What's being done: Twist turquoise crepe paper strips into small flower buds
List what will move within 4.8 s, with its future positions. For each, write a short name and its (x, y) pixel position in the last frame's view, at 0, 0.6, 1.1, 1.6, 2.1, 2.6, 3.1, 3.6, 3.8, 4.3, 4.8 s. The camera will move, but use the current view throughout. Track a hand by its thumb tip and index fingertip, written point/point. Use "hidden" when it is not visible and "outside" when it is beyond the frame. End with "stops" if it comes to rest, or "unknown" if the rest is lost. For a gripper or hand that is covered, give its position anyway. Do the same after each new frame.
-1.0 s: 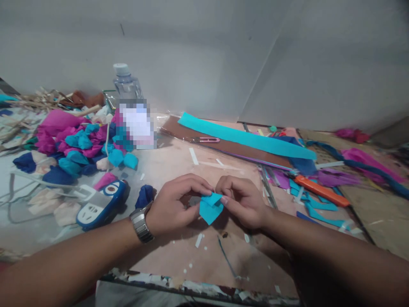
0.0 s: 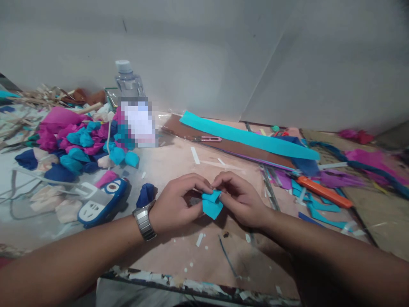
turquoise crepe paper bud: (212, 204) (212, 203) (208, 197) (208, 194) (211, 196) (210, 183) (211, 184) (212, 192) (209, 193) (206, 198) (207, 200)
left hand: (206, 204)/(214, 195) (203, 201)/(213, 193) (203, 198)/(210, 191) (212, 201)/(211, 190) (211, 197)/(212, 189) (207, 185)/(206, 180) (207, 185)/(206, 181) (212, 195)/(211, 181) (210, 195)/(211, 182) (206, 193)/(209, 183) (207, 197)/(211, 184)
right hand: (218, 191)/(213, 188) (216, 188)/(211, 184) (209, 224)/(210, 196) (212, 192)/(214, 194) (211, 186)/(216, 191) (218, 182)/(221, 188) (218, 186)/(222, 191) (212, 191)/(212, 183) (211, 190)/(214, 186) (213, 196)/(209, 191) (212, 197)/(210, 196)

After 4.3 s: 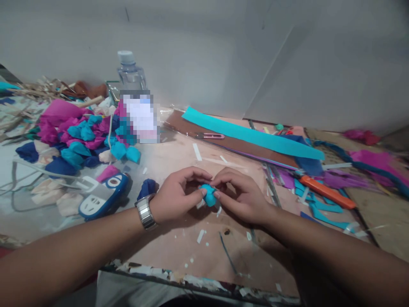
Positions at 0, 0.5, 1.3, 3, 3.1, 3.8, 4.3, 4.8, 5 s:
turquoise crepe paper bud: (208, 194) (209, 197) (206, 194) (206, 191) (207, 193) (206, 190) (210, 183) (211, 186) (212, 187)
left hand: (208, 190)/(211, 179) (209, 193)/(213, 180) (208, 193)/(211, 181) (204, 190)/(208, 174) (206, 191)/(207, 172) (207, 192)/(208, 170) (215, 194)/(212, 188) (211, 193)/(206, 199) (213, 187)/(207, 201)

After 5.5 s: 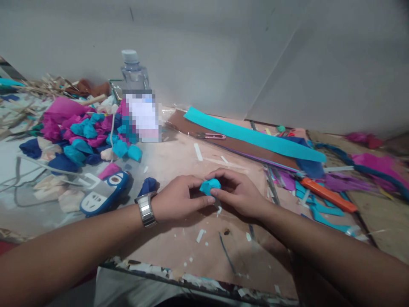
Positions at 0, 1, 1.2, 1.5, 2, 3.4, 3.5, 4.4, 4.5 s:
left hand: (215, 199)/(211, 201) (210, 194)/(203, 193) (209, 191)/(206, 191) (211, 185)/(207, 187) (212, 186)/(207, 190) (209, 195)/(211, 192) (209, 194)/(211, 189) (214, 190)/(209, 179) (214, 189)/(210, 179)
right hand: (210, 191)/(207, 180) (208, 191)/(213, 188) (209, 189)/(216, 186) (209, 187)/(216, 187) (209, 185)/(216, 189) (209, 189)/(212, 191) (210, 187)/(213, 189) (213, 181)/(215, 183) (214, 182)/(215, 183)

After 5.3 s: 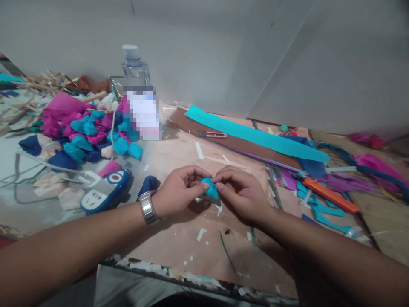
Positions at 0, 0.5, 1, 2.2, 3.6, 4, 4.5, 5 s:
left hand: (213, 185)/(211, 180) (210, 180)/(209, 177) (214, 184)/(210, 177) (216, 187)/(208, 181) (214, 189)/(205, 183) (212, 186)/(205, 181) (212, 180)/(208, 178) (217, 193)/(208, 179)
right hand: (216, 183)/(212, 184) (219, 189)/(208, 185) (212, 191)/(209, 189) (211, 186)/(210, 184) (210, 188)/(211, 186) (214, 190)/(209, 188) (219, 192)/(207, 185) (214, 187)/(212, 187)

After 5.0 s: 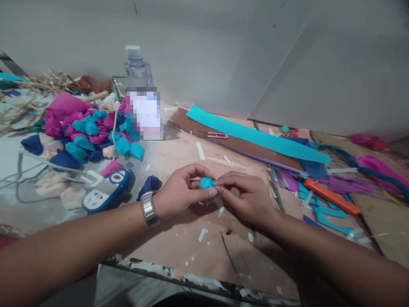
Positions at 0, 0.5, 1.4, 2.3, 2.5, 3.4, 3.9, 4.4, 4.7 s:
left hand: (219, 193)/(210, 179) (217, 187)/(211, 182) (217, 189)/(213, 184) (216, 184)/(209, 181) (217, 186)/(209, 181) (217, 185)/(209, 180) (219, 189)/(214, 183) stops

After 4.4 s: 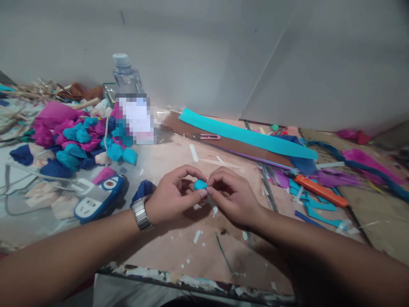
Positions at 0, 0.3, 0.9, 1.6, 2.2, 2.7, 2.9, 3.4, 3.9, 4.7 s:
turquoise crepe paper bud: (200, 185) (201, 187) (200, 187) (210, 178) (208, 160) (104, 173) (70, 177) stops
long turquoise crepe paper strip: (247, 137) (247, 137) (247, 137) (247, 137) (247, 137) (247, 137) (247, 137) (247, 137) (249, 136) (237, 168)
left hand: (209, 192)/(205, 180) (209, 190)/(205, 183) (208, 191)/(205, 184) (215, 197)/(209, 194) (219, 218)/(208, 217) (217, 241)/(201, 234) (217, 247)/(198, 236) (217, 239)/(202, 232) (215, 230)/(204, 226) (193, 175)/(205, 177)
right hand: (207, 188)/(208, 188) (208, 190)/(208, 193) (207, 191)/(207, 192) (213, 182)/(209, 181) (209, 160)/(210, 162) (87, 157)/(89, 159) (77, 174)/(78, 175) (143, 148)/(144, 148) (226, 133)/(227, 132) (223, 106)/(213, 123)

